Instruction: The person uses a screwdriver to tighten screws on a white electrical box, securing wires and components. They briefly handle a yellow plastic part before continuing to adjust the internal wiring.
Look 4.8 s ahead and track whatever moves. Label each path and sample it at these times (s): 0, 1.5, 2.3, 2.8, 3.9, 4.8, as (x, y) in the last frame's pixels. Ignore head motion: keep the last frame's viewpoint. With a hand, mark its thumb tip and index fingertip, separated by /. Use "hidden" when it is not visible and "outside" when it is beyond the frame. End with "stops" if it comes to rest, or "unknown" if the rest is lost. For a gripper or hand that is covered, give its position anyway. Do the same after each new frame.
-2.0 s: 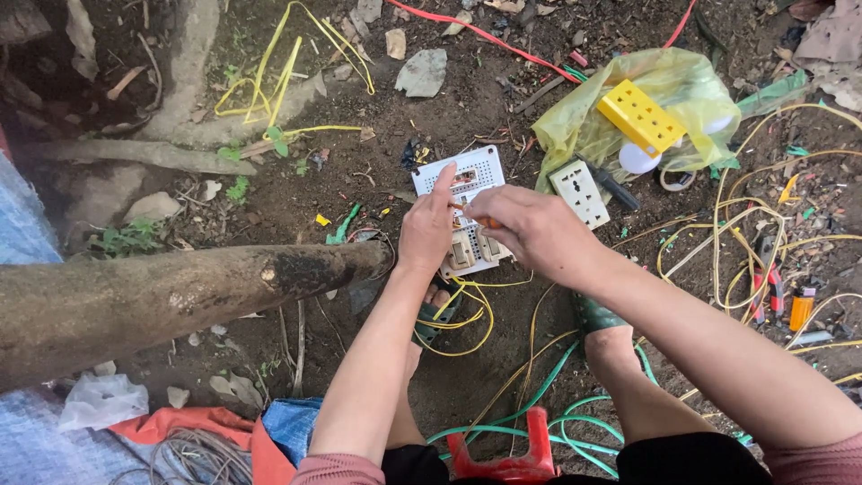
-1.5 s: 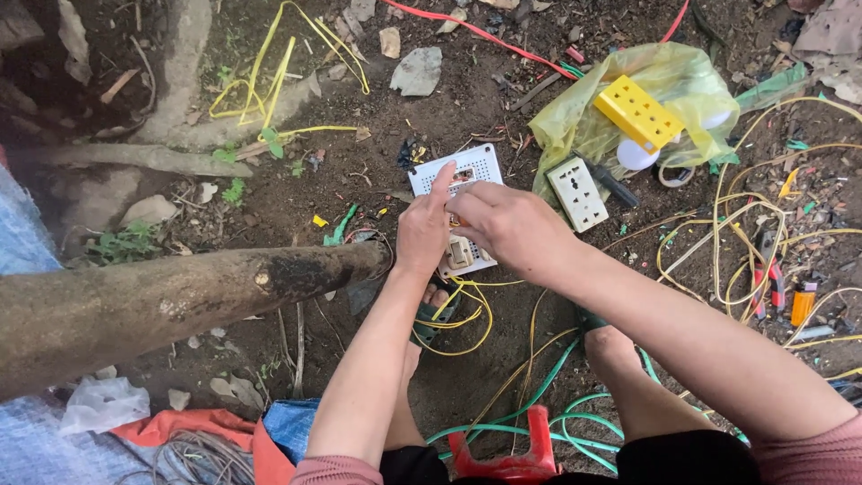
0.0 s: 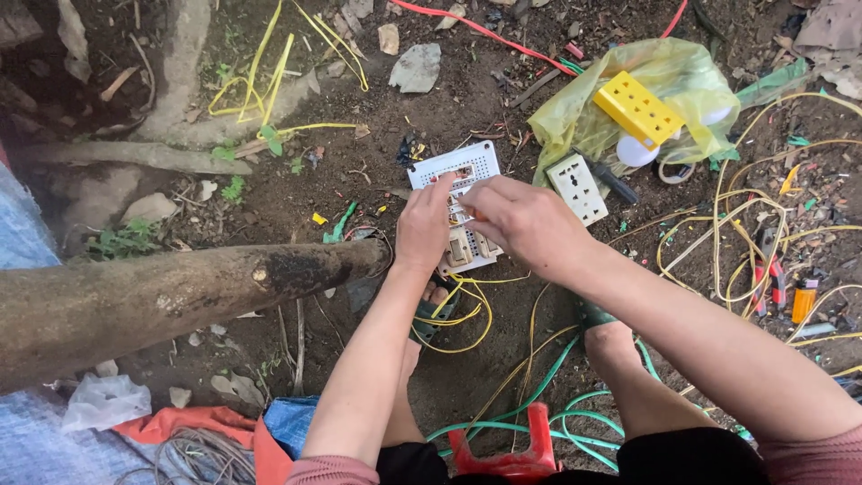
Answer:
left hand: (441, 201)/(453, 172) (448, 204)/(451, 200) stops
right hand: (472, 224)/(471, 212) (465, 225)/(464, 209) (465, 226)/(469, 214) (462, 225)/(465, 211) (472, 214)/(485, 196) (461, 218)/(469, 200)

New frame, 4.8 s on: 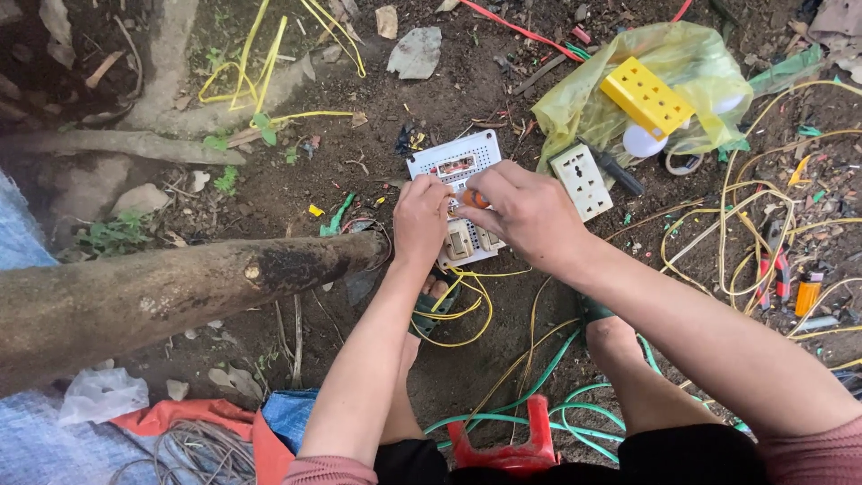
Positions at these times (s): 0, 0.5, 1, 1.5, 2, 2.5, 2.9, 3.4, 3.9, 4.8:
orange-handled screwdriver: (473, 198) (481, 190) (487, 186) (485, 187) (485, 190) (485, 192) (485, 195) (487, 195) (488, 197) hidden
right hand: (462, 210)/(471, 192) (471, 195)/(478, 179) (476, 193)/(483, 173) (476, 196)/(482, 175) (475, 199)/(481, 177) (477, 202)/(483, 181) (480, 204)/(487, 184) (482, 204)/(487, 185) (481, 207)/(487, 189) (447, 215)/(447, 205)

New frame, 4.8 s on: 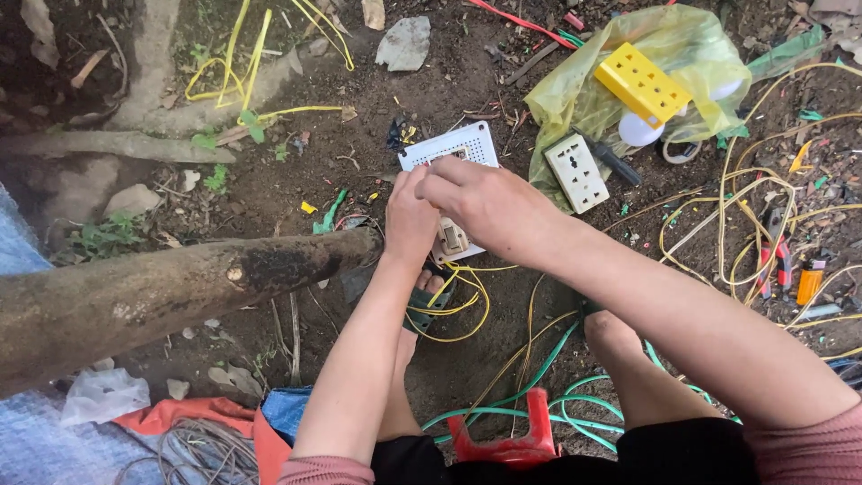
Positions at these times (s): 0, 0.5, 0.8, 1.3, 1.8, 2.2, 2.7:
right hand: (437, 210)/(437, 201) (427, 218)/(440, 205) (435, 214)/(435, 206) (440, 211)/(443, 196) (444, 211)/(444, 204) (437, 226)/(451, 205) (465, 225)/(451, 220)

